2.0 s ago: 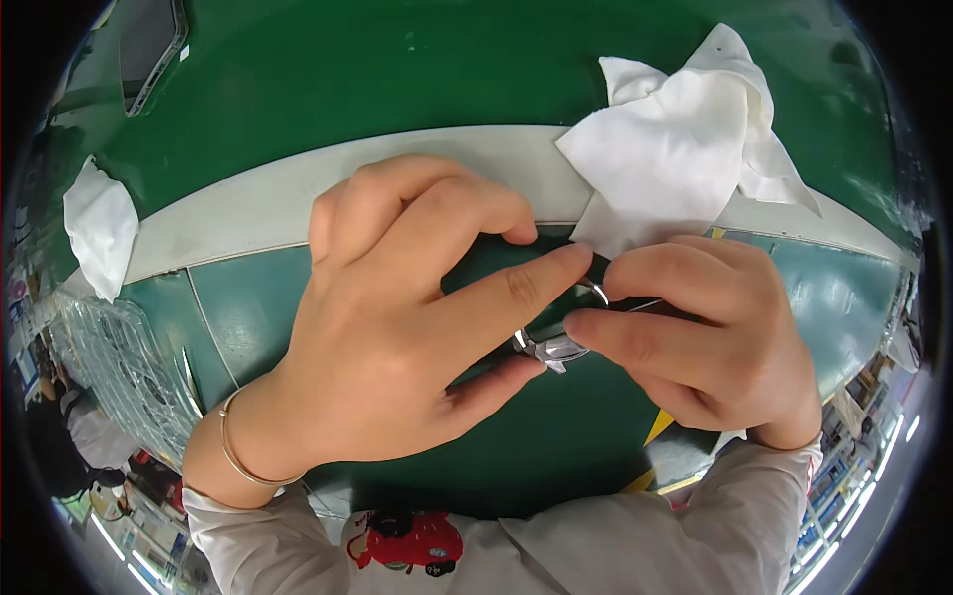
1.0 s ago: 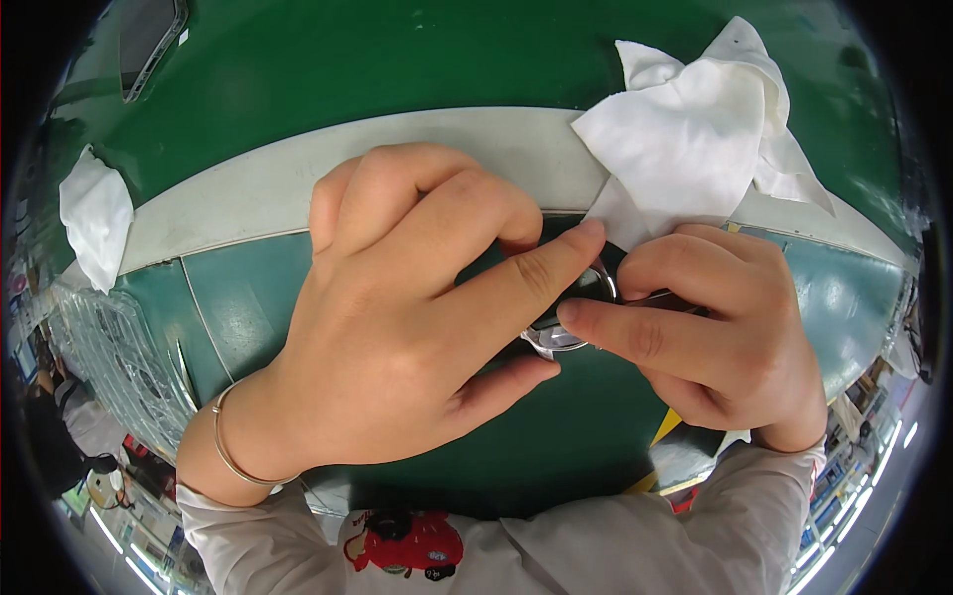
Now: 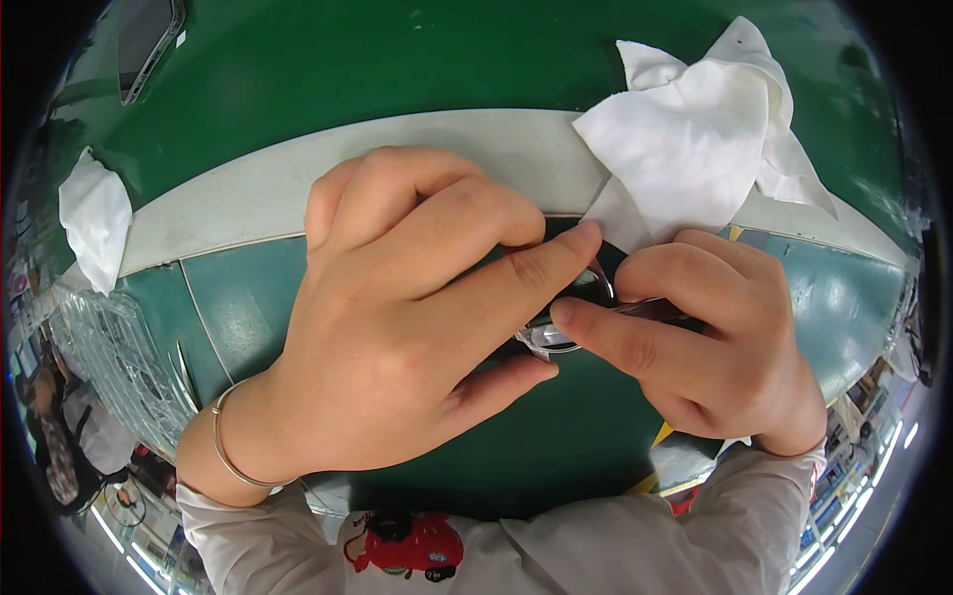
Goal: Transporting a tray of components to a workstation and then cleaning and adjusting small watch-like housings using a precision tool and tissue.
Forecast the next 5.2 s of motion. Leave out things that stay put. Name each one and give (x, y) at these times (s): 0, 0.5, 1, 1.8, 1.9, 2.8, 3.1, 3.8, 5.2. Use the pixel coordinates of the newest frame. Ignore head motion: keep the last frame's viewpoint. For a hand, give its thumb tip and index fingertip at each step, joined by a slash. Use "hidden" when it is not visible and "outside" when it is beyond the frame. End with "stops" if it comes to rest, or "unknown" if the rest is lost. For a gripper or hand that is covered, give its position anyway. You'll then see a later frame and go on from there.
left hand: (527, 373)/(559, 242) (522, 369)/(559, 235) (517, 368)/(551, 234) (515, 368)/(548, 237) (511, 369)/(546, 237) (508, 369)/(543, 238) stops

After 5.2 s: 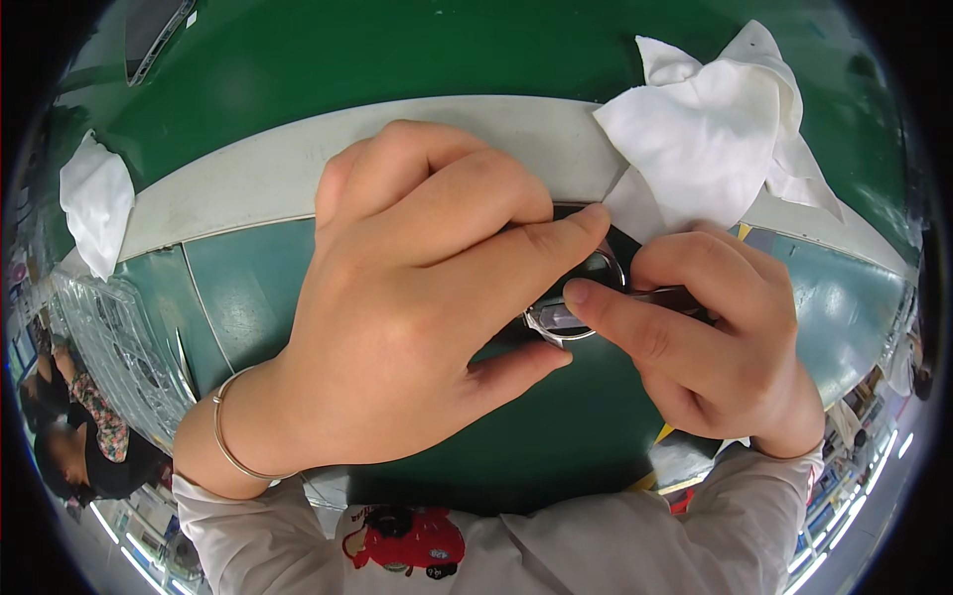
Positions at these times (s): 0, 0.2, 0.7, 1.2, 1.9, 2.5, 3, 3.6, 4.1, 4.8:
silver ring-shaped watch case: (575, 290) (575, 293) (576, 292) (584, 375) (578, 383) (576, 359) (582, 336) (587, 324) (625, 400) (561, 300)
slim metal utility knife: (637, 297) (592, 313) (647, 299) (651, 391) (627, 397) (621, 364) (632, 330) (700, 307) (712, 269) (599, 327)
left hand: (524, 351)/(573, 223) (525, 357)/(577, 227) (519, 358)/(575, 227) (549, 388)/(612, 299) (556, 392)/(623, 351) (539, 363)/(608, 295) (550, 359)/(596, 267) (551, 362)/(579, 275) (578, 426)/(610, 364) (523, 347)/(558, 237)
right hand: (637, 326)/(585, 296) (654, 325)/(604, 294) (638, 323)/(587, 297) (583, 407)/(582, 369) (577, 408)/(575, 401) (596, 394)/(592, 380) (619, 389)/(613, 373) (663, 391)/(667, 373) (654, 288)/(624, 273) (643, 331)/(618, 292)

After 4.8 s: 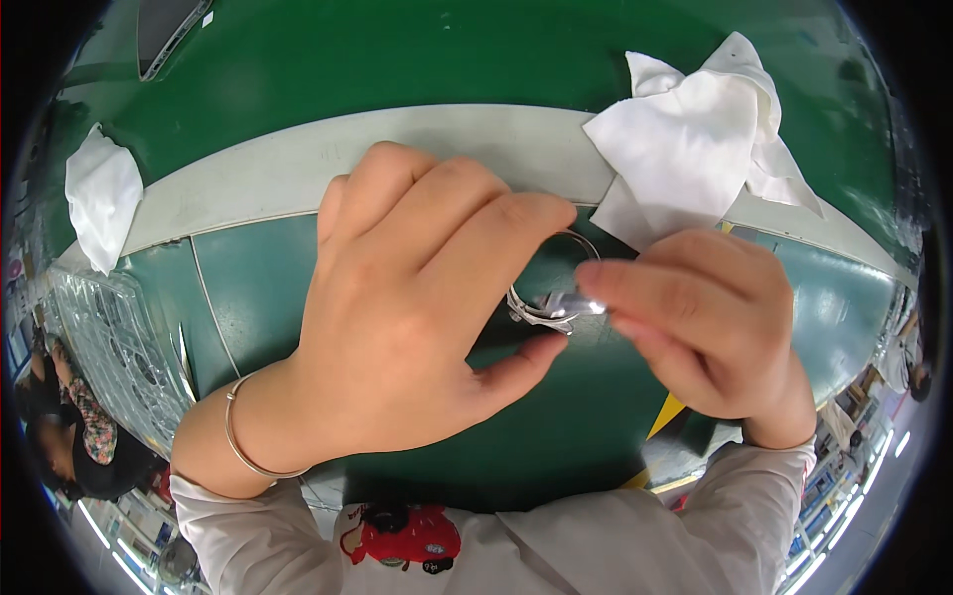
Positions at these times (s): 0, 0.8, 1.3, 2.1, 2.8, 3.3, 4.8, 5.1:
silver ring-shaped watch case: (552, 280) (563, 294) (560, 294) (564, 295) (564, 297) (568, 299) (556, 296) (555, 298)
slim metal utility knife: (588, 305) (617, 301) (616, 299) (621, 304) (562, 324) (566, 328) (610, 302) (609, 304)
left hand: (518, 327)/(549, 219) (511, 330)/(556, 240) (516, 326)/(549, 240) (519, 329)/(552, 244) (519, 329)/(552, 245) (519, 334)/(554, 247) (515, 332)/(547, 247) (513, 332)/(546, 248)
right hand: (630, 309)/(605, 271) (601, 324)/(569, 297) (603, 327)/(567, 297) (603, 332)/(566, 300) (600, 331)/(569, 302) (603, 336)/(573, 302) (599, 321)/(557, 288) (597, 323)/(555, 294)

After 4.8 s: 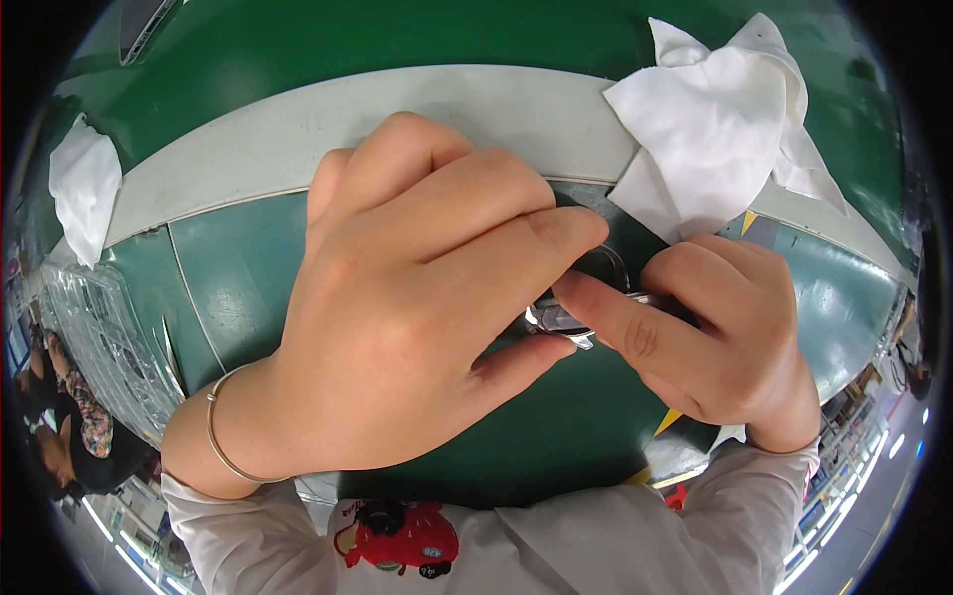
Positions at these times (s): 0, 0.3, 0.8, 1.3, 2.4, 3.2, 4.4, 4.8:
slim metal utility knife: (637, 300) (636, 303) (636, 307) (639, 306) (644, 302) (573, 319) hidden (572, 322)

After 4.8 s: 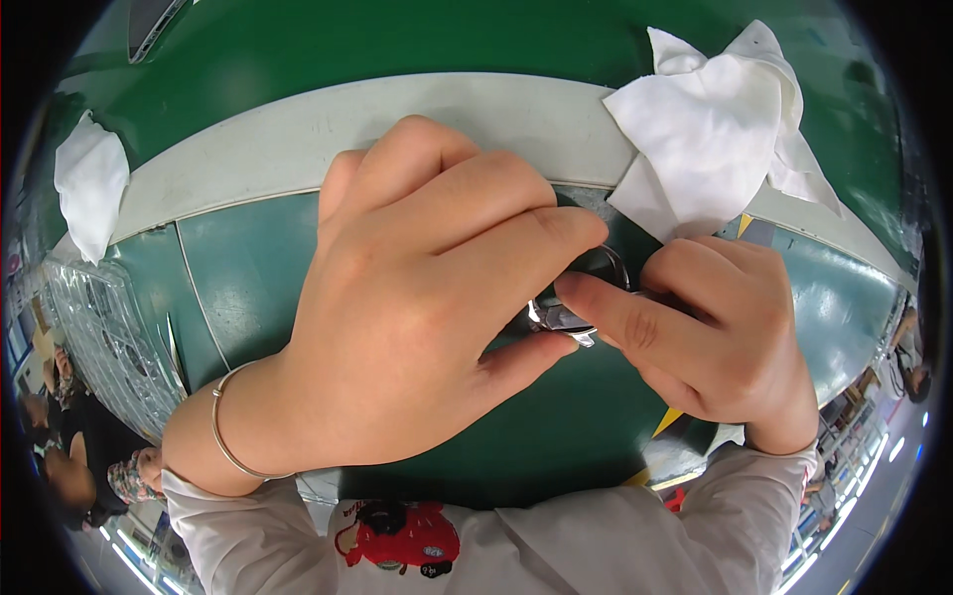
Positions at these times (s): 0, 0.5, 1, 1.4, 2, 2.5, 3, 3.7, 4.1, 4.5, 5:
silver ring-shaped watch case: (579, 292) (579, 289) (579, 291) (578, 292) (580, 288) (590, 333) (584, 331) (578, 303) (578, 311) (581, 289) (586, 299)
slim metal utility knife: (573, 317) (574, 316) (573, 319) (573, 322) (582, 314) (633, 375) (630, 374) (631, 357) (666, 346) (720, 319) (773, 318)
left hand: (528, 332)/(570, 235) (529, 332)/(573, 237) (533, 335)/(578, 240) (528, 338)/(574, 240) (538, 332)/(579, 231) (568, 343)/(595, 259) (568, 361)/(650, 315) (552, 348)/(620, 282) (562, 338)/(619, 270) (572, 346)/(598, 255) (562, 356)/(579, 246)

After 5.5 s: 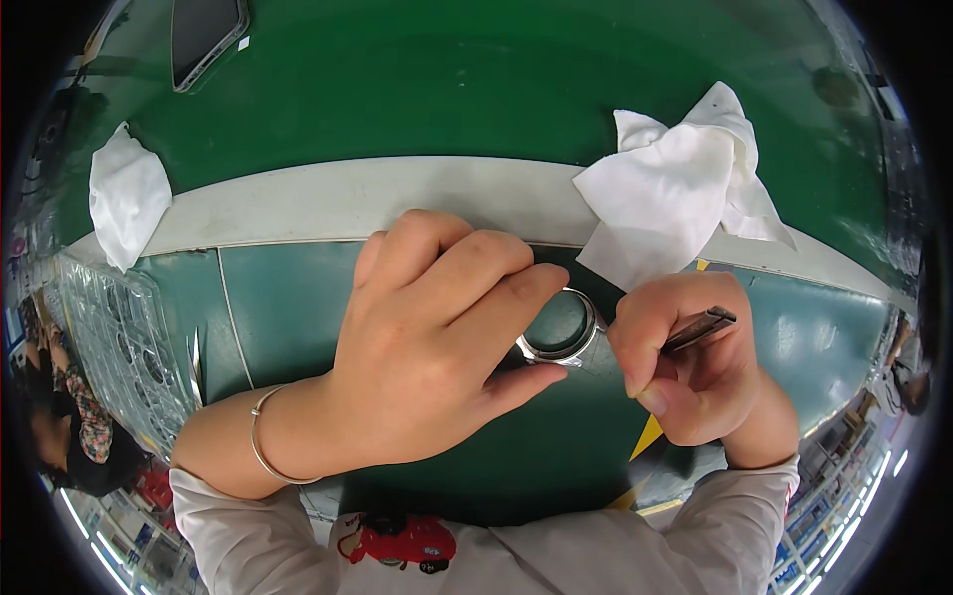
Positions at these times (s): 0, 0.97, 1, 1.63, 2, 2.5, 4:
silver ring-shaped watch case: (557, 324) (567, 357) (567, 357) (567, 357) (567, 357) (569, 351) (559, 362)
slim metal utility knife: (694, 332) (715, 295) (713, 297) (717, 260) (748, 241) (769, 217) (554, 377)
left hand: (534, 365)/(544, 280) (590, 374)/(626, 316) (592, 366)/(632, 313) (508, 298)/(533, 290) (538, 341)/(554, 312) (541, 385)/(613, 304) (509, 384)/(547, 327)
right hand: (636, 408)/(638, 382) (649, 352)/(650, 332) (646, 355)/(649, 336) (671, 290)/(632, 301) (752, 240)/(665, 288) (784, 207)/(720, 183) (579, 374)/(568, 354)

